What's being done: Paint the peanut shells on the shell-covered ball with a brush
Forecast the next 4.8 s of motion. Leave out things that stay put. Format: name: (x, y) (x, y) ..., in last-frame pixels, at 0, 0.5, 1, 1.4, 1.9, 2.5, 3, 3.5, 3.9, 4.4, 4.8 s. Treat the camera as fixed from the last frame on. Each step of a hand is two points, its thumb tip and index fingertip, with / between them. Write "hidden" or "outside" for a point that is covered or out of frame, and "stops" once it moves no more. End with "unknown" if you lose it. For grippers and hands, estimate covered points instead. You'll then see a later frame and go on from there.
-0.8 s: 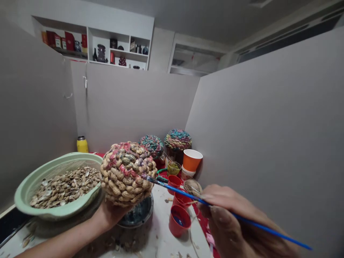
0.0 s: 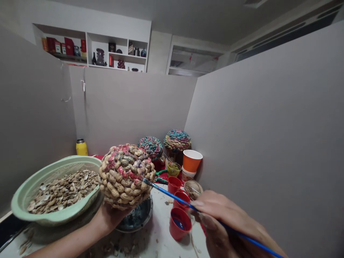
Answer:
blue paintbrush: (204, 214) (187, 221) (203, 222) (197, 225) (219, 215) (187, 179) (199, 182) (210, 199) (206, 212) (206, 223) (198, 225)
left hand: (131, 203)/(130, 193) (132, 204)/(131, 195) (127, 195)/(127, 188) (130, 206)/(128, 196) (126, 196)/(125, 189) (127, 197)/(126, 188) (127, 199)/(127, 190) (126, 199)/(126, 191) (126, 208)/(129, 201) stops
right hand: (196, 212)/(191, 207) (182, 216)/(174, 216) (193, 213)/(187, 217) (190, 219)/(182, 218) (205, 208)/(200, 210) (189, 174)/(184, 183) (196, 177)/(191, 190) (198, 195)/(196, 198) (189, 205)/(187, 205) (195, 214)/(188, 217) (193, 219)/(186, 221)

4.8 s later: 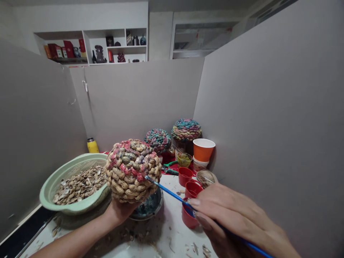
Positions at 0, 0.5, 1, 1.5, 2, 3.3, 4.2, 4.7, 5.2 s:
partly painted peanut-shell ball: (133, 171) (132, 171) (131, 171) (130, 171) (129, 170) (131, 162) (123, 155) hidden hidden
blue paintbrush: (203, 214) (215, 185) (212, 179) (223, 196) (214, 207) (234, 189) (213, 192) (206, 191) (207, 192)
left hand: (139, 199)/(141, 193) (138, 194)/(138, 186) unknown
right hand: (198, 207)/(190, 210) (197, 179)/(196, 186) (200, 176)/(197, 182) (201, 190)/(203, 189) (199, 196)/(193, 200) (213, 185)/(212, 182) (207, 196)/(200, 183) (199, 191)/(195, 180) (200, 191)/(197, 179)

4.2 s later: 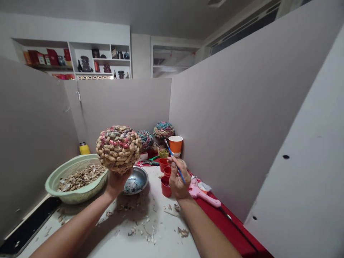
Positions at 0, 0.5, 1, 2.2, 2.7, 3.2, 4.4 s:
partly painted peanut-shell ball: (118, 149) hidden hidden (126, 158) (128, 157) hidden (126, 162)

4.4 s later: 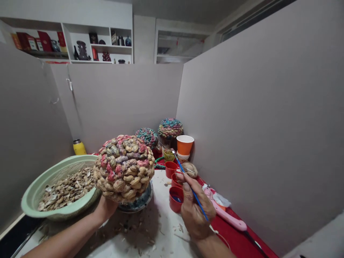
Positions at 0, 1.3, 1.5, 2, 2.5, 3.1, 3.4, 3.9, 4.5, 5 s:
partly painted peanut-shell ball: (124, 168) (126, 154) (130, 156) (130, 158) (126, 158) (133, 161) (132, 161) (131, 160) (130, 160) (134, 160)
blue paintbrush: (190, 186) (236, 178) (224, 168) (213, 156) (195, 162) (182, 174) (181, 173) (182, 172) (197, 162) (210, 153)
left hand: (116, 179)/(118, 174) (137, 180)/(133, 177) (139, 180)/(135, 174) (139, 182)/(136, 177) (135, 186)/(130, 179) (138, 185)/(134, 177) unknown
right hand: (183, 186)/(182, 175) (225, 176)/(220, 167) (216, 163)/(210, 160) (204, 151)/(204, 155) (191, 160)/(190, 164) (179, 173)/(178, 176) (178, 172)/(177, 176) (179, 170)/(178, 174) (194, 157)/(195, 160) (211, 148)/(208, 150)

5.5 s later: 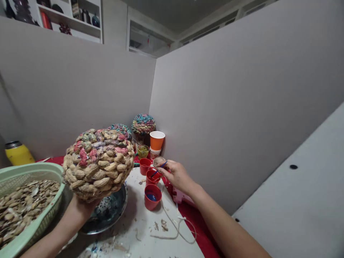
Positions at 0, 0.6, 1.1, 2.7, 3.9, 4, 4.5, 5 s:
partly painted peanut-shell ball: (99, 164) (98, 165) (100, 165) (107, 165) (109, 164) (109, 165) stops
blue paintbrush: (159, 169) (158, 172) (167, 169) (171, 182) (181, 192) (176, 198) (168, 199) (171, 195)
left hand: (106, 190)/(102, 179) (105, 191)/(101, 177) (107, 191)/(101, 175) (107, 192)/(102, 184) (109, 192)/(108, 182) (110, 193)/(108, 184) (111, 194)/(108, 187) (112, 193)/(108, 183)
right hand: (158, 168)/(155, 169) (156, 173)/(154, 175) (165, 163)/(166, 166) (167, 182)/(163, 182) (169, 193)/(167, 187) (162, 201)/(161, 196) (154, 194)/(148, 193) (159, 191)/(151, 190)

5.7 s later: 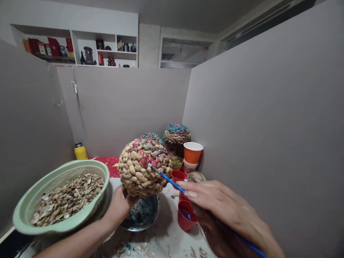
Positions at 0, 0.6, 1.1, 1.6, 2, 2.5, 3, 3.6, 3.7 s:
blue paintbrush: (202, 207) (201, 209) (204, 210) (201, 208) (202, 211) (236, 211) (250, 208) (238, 204) (233, 202)
right hand: (196, 203)/(183, 199) (193, 204)/(181, 201) (196, 203)/(182, 199) (197, 206)/(184, 201) (203, 215)/(188, 207) (227, 213)/(215, 198) (226, 199)/(214, 195) (212, 191)/(208, 192) (210, 192)/(203, 190)

